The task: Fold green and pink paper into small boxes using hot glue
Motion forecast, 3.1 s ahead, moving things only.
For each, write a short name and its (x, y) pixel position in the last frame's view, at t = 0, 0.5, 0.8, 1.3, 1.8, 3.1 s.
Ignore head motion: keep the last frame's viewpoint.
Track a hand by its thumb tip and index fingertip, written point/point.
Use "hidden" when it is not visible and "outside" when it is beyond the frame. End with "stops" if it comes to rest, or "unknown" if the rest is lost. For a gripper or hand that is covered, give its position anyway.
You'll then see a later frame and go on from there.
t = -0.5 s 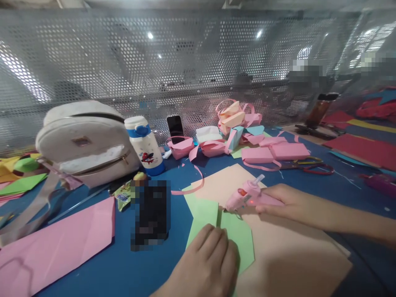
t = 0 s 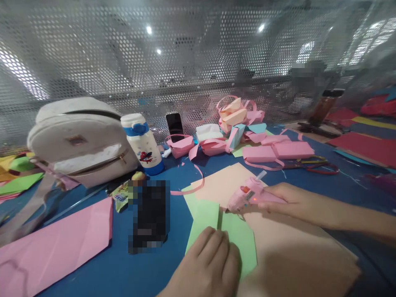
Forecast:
right hand: (256, 204)/(251, 212) (258, 207)/(250, 211) (257, 206)/(245, 207) (258, 210)/(247, 211) (257, 207)/(254, 212) (261, 213)/(257, 214)

